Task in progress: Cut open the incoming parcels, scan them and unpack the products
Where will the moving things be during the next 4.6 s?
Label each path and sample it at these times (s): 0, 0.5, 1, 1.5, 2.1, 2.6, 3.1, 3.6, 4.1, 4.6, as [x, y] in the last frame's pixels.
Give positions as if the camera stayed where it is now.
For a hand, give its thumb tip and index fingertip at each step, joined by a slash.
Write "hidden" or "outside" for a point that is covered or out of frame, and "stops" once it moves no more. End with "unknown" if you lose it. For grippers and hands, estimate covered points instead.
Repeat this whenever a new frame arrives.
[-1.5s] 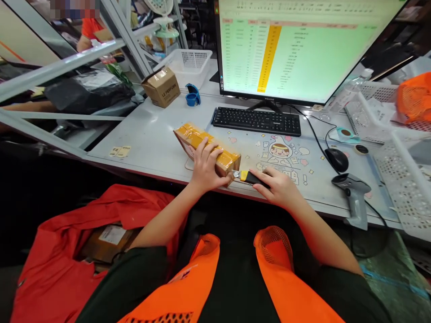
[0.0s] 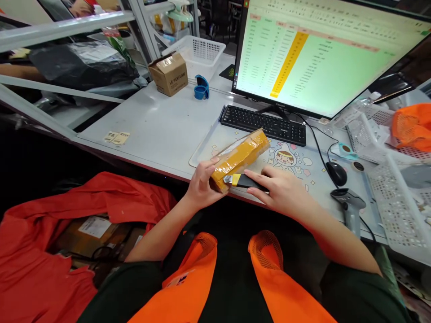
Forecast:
flat cardboard parcel with yellow tape: [239, 160] [231, 162] [234, 166] [231, 166] [236, 168] [236, 169] [245, 173] [225, 190] [237, 197] [232, 159]
black and yellow utility knife: [244, 181] [278, 152] [289, 159] [302, 172] stops
light blue and pink product box: hidden hidden hidden [228, 163] [236, 164] [239, 167] [246, 174] [228, 190] [240, 198] hidden
left hand: [227, 184]/[214, 167] [220, 188]/[206, 163] [222, 166]/[216, 157] [223, 151]/[228, 145] [223, 154]/[227, 149] [224, 159]/[226, 151] [230, 197]/[233, 189] unknown
right hand: [248, 189]/[244, 172] [282, 155]/[280, 145] [284, 162]/[287, 156] [233, 175]/[235, 156] [246, 177]/[253, 167] [252, 172]/[265, 170] [263, 158]/[265, 145] [251, 173]/[262, 160] [262, 160]/[266, 165] [281, 189]/[276, 155]

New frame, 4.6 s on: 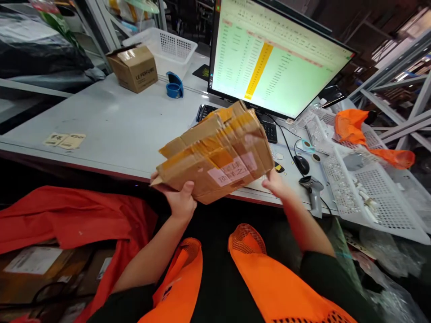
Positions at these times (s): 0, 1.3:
flat cardboard parcel with yellow tape: [215, 157] [292, 170]
left hand: [193, 174]/[183, 163] [250, 189]/[256, 165]
right hand: [262, 180]/[255, 151] [320, 191]/[321, 169]

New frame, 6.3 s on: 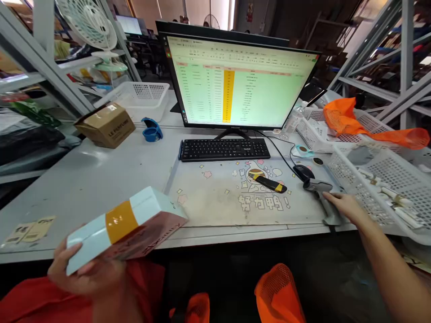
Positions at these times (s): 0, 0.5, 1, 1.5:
light blue and pink product box: [127, 231] [132, 227] [137, 223] [146, 221]
right hand: [323, 193]/[326, 198] [250, 161]/[251, 155] [241, 160]/[244, 154] [247, 163]/[247, 155]

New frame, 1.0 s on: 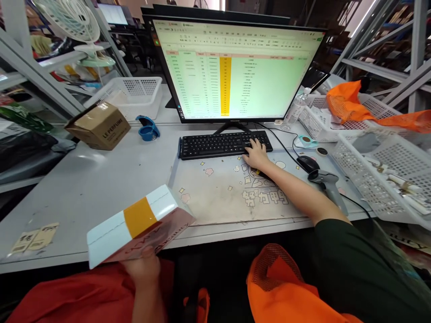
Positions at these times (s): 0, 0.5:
light blue and pink product box: [140, 227] [150, 224]
left hand: [157, 240]/[128, 226] [157, 240]/[138, 232]

